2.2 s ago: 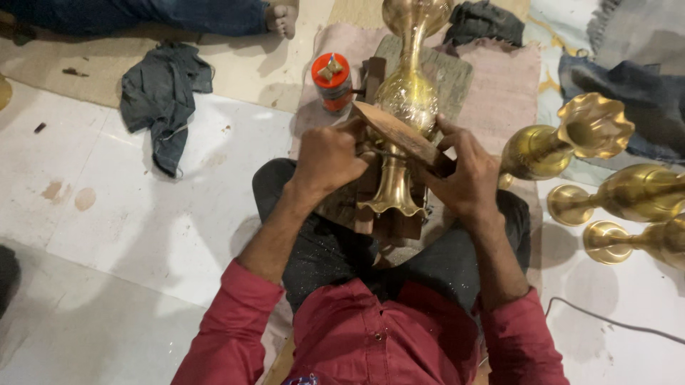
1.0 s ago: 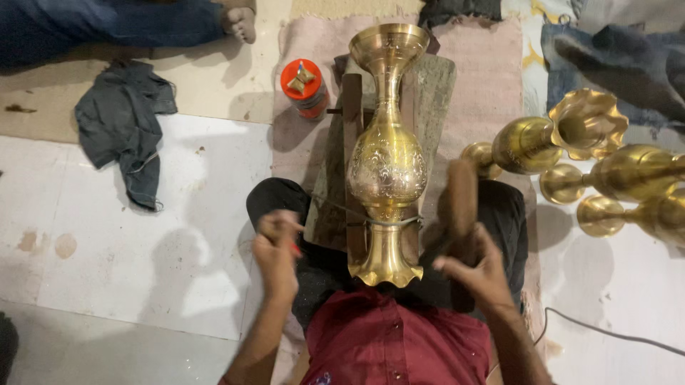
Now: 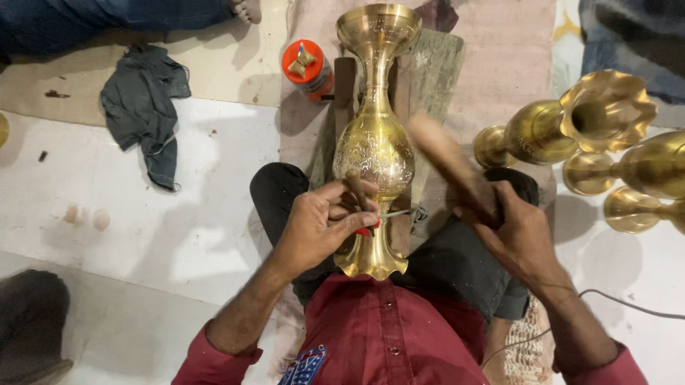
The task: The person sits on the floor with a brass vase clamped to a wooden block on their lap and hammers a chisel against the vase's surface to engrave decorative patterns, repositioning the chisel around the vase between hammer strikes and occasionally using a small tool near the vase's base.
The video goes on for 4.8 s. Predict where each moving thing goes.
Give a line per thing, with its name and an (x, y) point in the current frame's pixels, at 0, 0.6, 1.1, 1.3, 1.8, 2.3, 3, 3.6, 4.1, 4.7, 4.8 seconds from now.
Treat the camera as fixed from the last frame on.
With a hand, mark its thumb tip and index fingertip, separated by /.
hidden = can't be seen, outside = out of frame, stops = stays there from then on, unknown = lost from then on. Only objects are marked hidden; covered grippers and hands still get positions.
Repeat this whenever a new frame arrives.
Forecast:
flat wooden mallet stick: (458, 173) (446, 173) (446, 164) (504, 142) (464, 171) (485, 171) (473, 177) (520, 172) (545, 160) (481, 188) (515, 186)
small metal chisel with red wrap: (361, 201) (387, 210) (397, 196) (397, 194) (404, 193) (404, 191) (405, 193) (403, 197) stops
left hand: (371, 219)/(374, 191) (389, 226)/(390, 191) (396, 216)/(396, 178) (393, 216)/(395, 177) (400, 216)/(401, 185) (399, 213)/(403, 177) (401, 213)/(405, 176) (396, 218)/(411, 177) (398, 218)/(410, 180) (395, 219)/(406, 192) (390, 217)/(405, 180)
right hand: (462, 215)/(485, 193) (474, 202)/(489, 178) (493, 200)/(493, 161) (490, 187)/(494, 161) (499, 201)/(502, 164) (501, 202)/(506, 178) (515, 212)/(517, 172) (516, 210)/(521, 179) (525, 209)/(540, 176) (545, 229)/(548, 204) (532, 228)/(541, 183)

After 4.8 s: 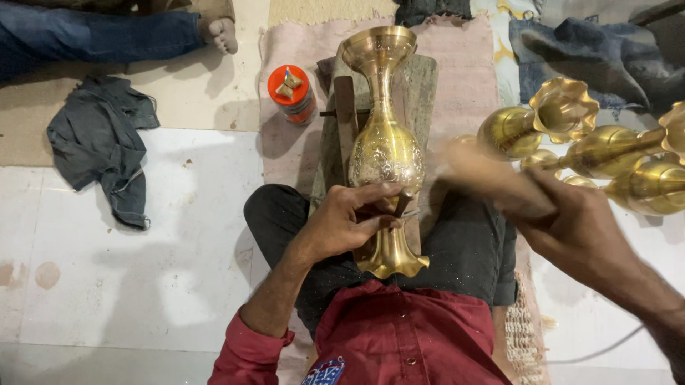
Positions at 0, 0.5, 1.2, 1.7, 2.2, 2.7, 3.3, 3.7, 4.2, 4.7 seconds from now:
flat wooden mallet stick: (498, 182) (514, 161) (486, 154) (481, 191) (482, 200) (445, 220) (495, 194) (475, 205) (512, 201) (510, 186)
small metal chisel with red wrap: (401, 205) (395, 209) (387, 209) (376, 199) (397, 207) (409, 207) stops
left hand: (393, 223)/(406, 185) (393, 226)/(401, 188) (381, 226)/(388, 190) (379, 216)/(377, 182) (400, 226)/(394, 190) (401, 226)/(413, 190) (403, 224)/(414, 187) (402, 227)/(417, 191) (406, 230)/(420, 192) (401, 227)/(413, 193)
right hand: (519, 216)/(519, 176) (522, 208)/(526, 170) (521, 201)/(517, 175) (513, 235)/(525, 192) (480, 237)/(483, 214) (455, 259)/(461, 218) (483, 246)/(494, 199) (492, 250)/(497, 205) (509, 242)/(519, 195) (511, 243)/(526, 193)

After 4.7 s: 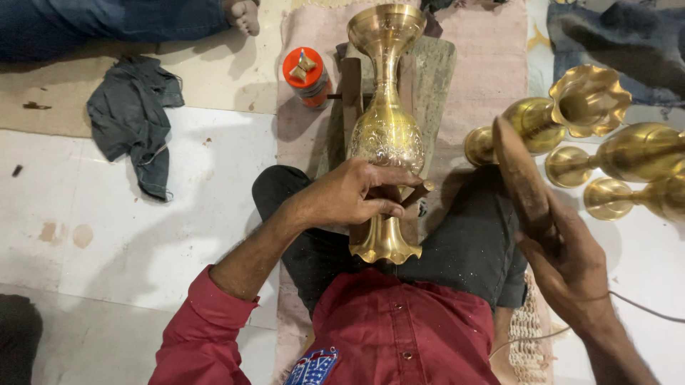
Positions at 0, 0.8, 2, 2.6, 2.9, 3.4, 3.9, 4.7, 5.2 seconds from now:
flat wooden mallet stick: (524, 182) (521, 180) (504, 179) (484, 157) (521, 125) (515, 167) (467, 164) (482, 143) (493, 146)
small metal chisel with red wrap: (414, 196) (408, 197) (395, 181) (401, 186) stops
left hand: (402, 216)/(418, 182) (396, 212)/(416, 177) (393, 201)/(400, 159) (402, 209)/(400, 164) (398, 206)/(392, 162) (400, 206)/(396, 166) (401, 205)/(398, 166) (397, 206)/(396, 162) (402, 204)/(392, 164)
right hand: (520, 242)/(541, 191) (532, 239)/(549, 180) (526, 238)/(536, 174) (507, 207)/(507, 149) (507, 192)/(511, 138) (512, 197)/(512, 148) (520, 197)/(513, 161) (518, 193)/(507, 141) (513, 191)/(510, 139)

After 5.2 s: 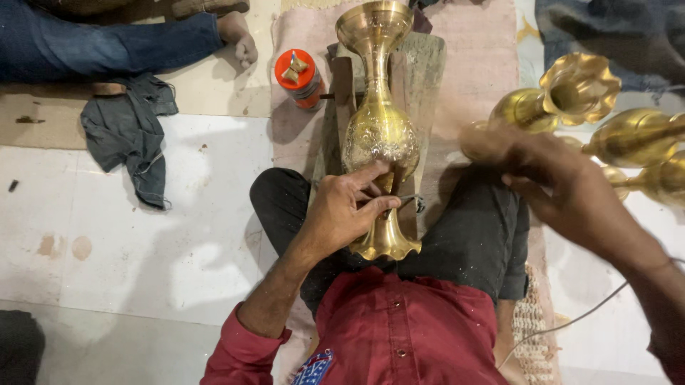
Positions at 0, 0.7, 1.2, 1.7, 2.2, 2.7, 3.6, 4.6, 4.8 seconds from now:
flat wooden mallet stick: (487, 139) (459, 158) (459, 157) (468, 133) (470, 135) (486, 113) (489, 126) (458, 156) (451, 146)
right hand: (509, 183)/(504, 131) (527, 185)/(508, 139) (520, 190)/(496, 141) (523, 172)/(508, 134) (521, 172)/(504, 128) (514, 174)/(490, 129) (521, 175)/(513, 119) (501, 198)/(493, 147) (494, 191)/(490, 142)

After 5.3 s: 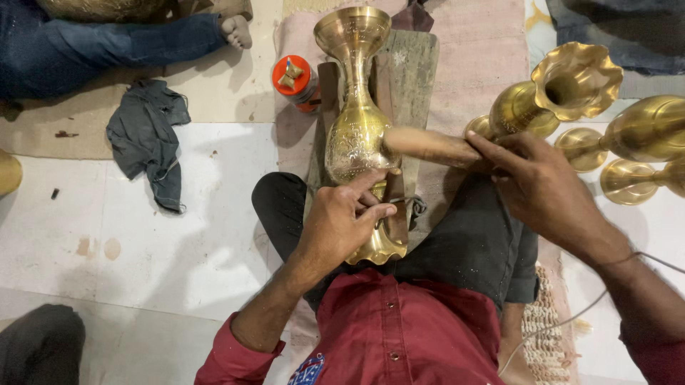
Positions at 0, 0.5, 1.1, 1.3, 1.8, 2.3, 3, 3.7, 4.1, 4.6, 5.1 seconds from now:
flat wooden mallet stick: (441, 150) (482, 113) (449, 164) (450, 159) (454, 161) (464, 151) (463, 145) (453, 148) (444, 159) (431, 153) (462, 153)
small metal chisel with red wrap: (389, 189) (388, 189) (392, 188) (392, 189) (395, 188) (394, 189) (390, 190) (388, 190) (384, 193) (380, 192) (332, 177)
left hand: (393, 211)/(387, 170) (393, 211)/(386, 172) (394, 209)/(389, 171) (394, 210)/(389, 182) (392, 211)/(391, 179) (393, 211)/(394, 173) (391, 210)/(393, 176) (388, 210)/(393, 176) (385, 207)/(389, 168) (382, 214)/(388, 177) (337, 181)/(332, 156)
right hand: (496, 185)/(474, 143) (499, 183)/(492, 134) (503, 191)/(485, 148) (505, 190)/(496, 142) (517, 189)/(494, 145) (520, 182)/(497, 144) (536, 177)/(515, 141) (539, 174)/(510, 131) (524, 165)/(495, 138) (523, 164)/(471, 131) (527, 189)/(504, 141)

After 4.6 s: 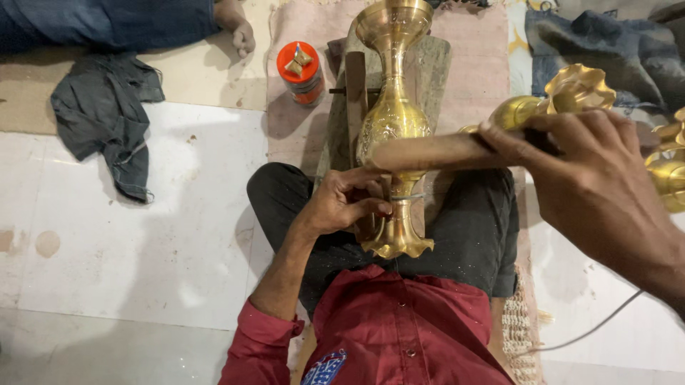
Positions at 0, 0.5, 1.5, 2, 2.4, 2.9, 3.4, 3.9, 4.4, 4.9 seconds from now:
flat wooden mallet stick: (444, 153) (465, 156) (433, 208) (431, 210) (505, 166) (435, 162) (433, 169) (491, 164) (514, 171) (452, 165)
small metal chisel with red wrap: (384, 189) (338, 171) (362, 246) (332, 212) (349, 188) (395, 180) (422, 184) (425, 183) (425, 179) (421, 179)
left hand: (385, 211)/(394, 175) (344, 176)/(338, 150) (366, 230)/(367, 233) (339, 209)/(340, 214) (359, 190)/(354, 182) (395, 200)/(399, 163) (408, 206)/(424, 171) (414, 206)/(428, 168) (414, 203)/(426, 166) (410, 206)/(423, 163)
right hand: (530, 168)/(488, 134) (522, 192)/(506, 147) (406, 231)/(422, 204) (414, 240)/(430, 212) (487, 203)/(509, 165) (447, 210)/(461, 168) (446, 213)/(459, 169) (473, 219)/(488, 175) (486, 215)/(497, 170) (488, 212)/(487, 165)

